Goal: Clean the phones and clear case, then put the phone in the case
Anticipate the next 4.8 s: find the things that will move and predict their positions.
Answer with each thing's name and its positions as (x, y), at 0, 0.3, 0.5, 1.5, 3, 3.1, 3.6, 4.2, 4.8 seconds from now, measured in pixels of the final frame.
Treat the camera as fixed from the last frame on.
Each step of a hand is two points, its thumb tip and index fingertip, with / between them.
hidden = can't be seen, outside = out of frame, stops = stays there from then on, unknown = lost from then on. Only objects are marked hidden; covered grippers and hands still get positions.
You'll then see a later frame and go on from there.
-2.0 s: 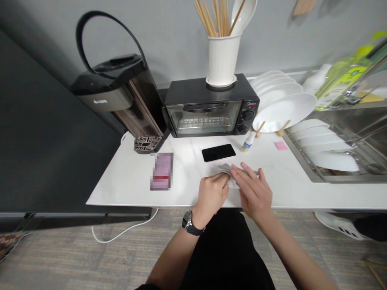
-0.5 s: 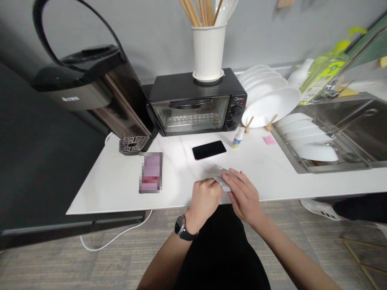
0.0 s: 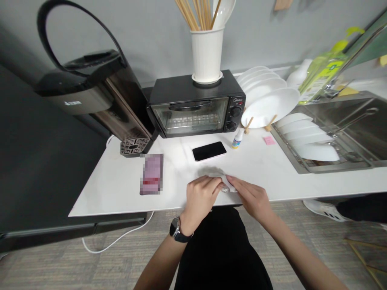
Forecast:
light gray cleaning cloth: (226, 182) (239, 181) (243, 183) (215, 183) (221, 187) (230, 175) (224, 177) (220, 188) (235, 178)
clear phone case: (216, 178) (226, 188) (230, 191) (224, 178) (225, 177) (220, 178) (215, 181) (226, 178) (219, 181)
left hand: (220, 181)/(222, 186) (233, 198)/(227, 171) (233, 207)/(230, 178) (214, 191)/(209, 166) (214, 194)/(204, 163) (215, 195)/(205, 163) (213, 194)/(204, 163) (211, 193)/(204, 164) (212, 195)/(207, 165)
right hand: (238, 192)/(226, 181) (249, 176)/(245, 178) (249, 173)/(248, 174) (207, 198)/(209, 175) (219, 201)/(216, 181) (225, 190)/(226, 172) (214, 197)/(221, 172) (210, 208)/(214, 182) (223, 190)/(230, 170)

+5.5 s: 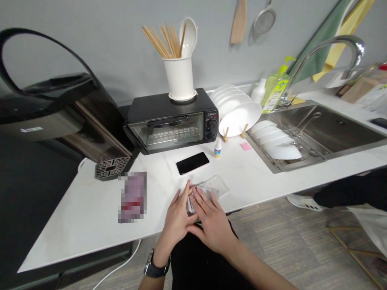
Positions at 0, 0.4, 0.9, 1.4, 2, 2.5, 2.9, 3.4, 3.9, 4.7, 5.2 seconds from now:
light gray cleaning cloth: (201, 197) (201, 193) (200, 200) (202, 204) (219, 192) (221, 196) (218, 200) (219, 195) (223, 197) (198, 200) (202, 200)
clear phone case: (210, 190) (213, 188) (212, 192) (213, 192) (208, 195) (207, 195) (206, 196) (206, 196) (207, 196) (216, 191) (218, 193)
right hand: (188, 228)/(191, 196) (191, 216)/(196, 188) (189, 229)/(193, 196) (193, 235)/(195, 200) (207, 214)/(211, 186) (211, 211)/(217, 185) (206, 223)/(209, 192) (207, 217)/(213, 185) (209, 216)/(217, 187) (190, 224)/(196, 191) (186, 225)/(194, 193)

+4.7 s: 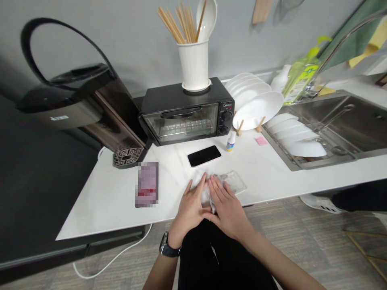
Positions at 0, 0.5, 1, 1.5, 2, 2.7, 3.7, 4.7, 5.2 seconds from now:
light gray cleaning cloth: (209, 191) (213, 191) (216, 186) (233, 181) (229, 180) (206, 190) (262, 180) (222, 169) (220, 173)
clear phone case: (227, 184) (229, 185) (226, 181) (221, 185) (219, 186) (221, 179) (210, 189) stops
lilac phone with black screen: (204, 155) (204, 155) (204, 155) (204, 155) (204, 155) (204, 155) (205, 153) (211, 179) (210, 178)
left hand: (208, 203)/(207, 172) (212, 203)/(209, 173) (215, 202)/(209, 172) (215, 201)/(208, 170) (213, 200)/(210, 173) (193, 201)/(202, 169) (199, 161)/(199, 155) (207, 194)/(197, 167) (207, 193)/(193, 166)
right hand: (201, 213)/(208, 182) (198, 213)/(205, 184) (208, 208)/(218, 177) (225, 200)/(230, 176) (219, 205)/(226, 177) (203, 210)/(200, 189) (265, 172)/(262, 177) (213, 187)/(210, 170) (213, 190)/(214, 169)

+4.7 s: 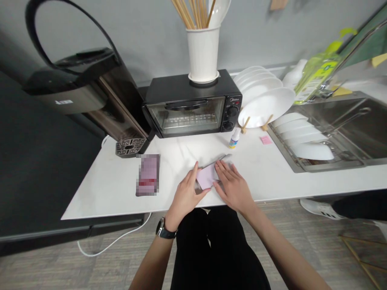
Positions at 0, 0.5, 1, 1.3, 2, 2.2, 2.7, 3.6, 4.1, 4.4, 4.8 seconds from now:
light gray cleaning cloth: (224, 165) (222, 169) (220, 172) (218, 189) (218, 173) (206, 187) (209, 185) (206, 182) (206, 182) (227, 170) (227, 178)
right hand: (213, 182)/(211, 166) (213, 185)/(216, 165) (212, 185)/(215, 165) (212, 203)/(209, 180) (210, 187)/(214, 166) (198, 212)/(199, 184) (201, 211)/(201, 183) (198, 207)/(197, 181) (196, 205)/(197, 180) (214, 182)/(219, 163) (219, 192)/(222, 169)

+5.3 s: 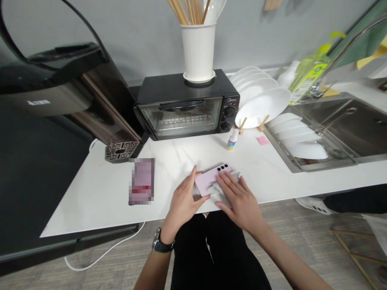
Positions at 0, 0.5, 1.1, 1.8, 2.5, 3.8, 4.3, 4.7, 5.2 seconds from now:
light gray cleaning cloth: (221, 187) (221, 184) (222, 175) (203, 186) (226, 177) (215, 178) (204, 186) (211, 182) (201, 189)
left hand: (204, 196)/(196, 165) (205, 196)/(196, 165) (206, 196)/(195, 164) (202, 194)/(197, 166) (207, 196)/(198, 165) (205, 189)/(207, 189) (203, 190)/(207, 193) (204, 190)/(207, 190) (201, 195)/(206, 199)
right hand: (214, 202)/(215, 177) (213, 199)/(216, 174) (213, 194)/(220, 169) (194, 209)/(199, 179) (212, 198)/(219, 172) (218, 190)/(211, 175) (214, 196)/(203, 186) (221, 193)/(213, 174) (197, 209)/(200, 183)

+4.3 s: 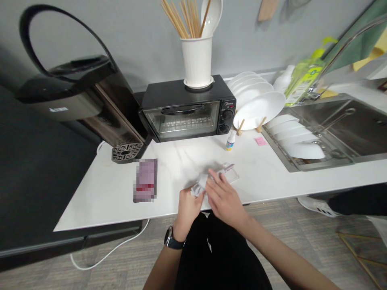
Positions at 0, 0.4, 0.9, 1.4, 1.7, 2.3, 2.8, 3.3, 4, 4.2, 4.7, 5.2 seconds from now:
light gray cleaning cloth: (203, 184) (210, 180) (201, 187) (203, 190) (200, 191) (210, 183) (230, 171) (217, 177) (218, 179) (203, 187) (195, 194) (200, 193)
right hand: (213, 193)/(202, 184) (220, 191)/(212, 173) (197, 205)/(200, 181) (198, 203)/(201, 182) (194, 204)/(199, 181) (203, 193)/(208, 177) (212, 185)/(219, 172) (208, 186)/(215, 172) (211, 186)/(216, 174) (199, 197)/(206, 177) (195, 208)/(197, 184) (201, 205)/(200, 184)

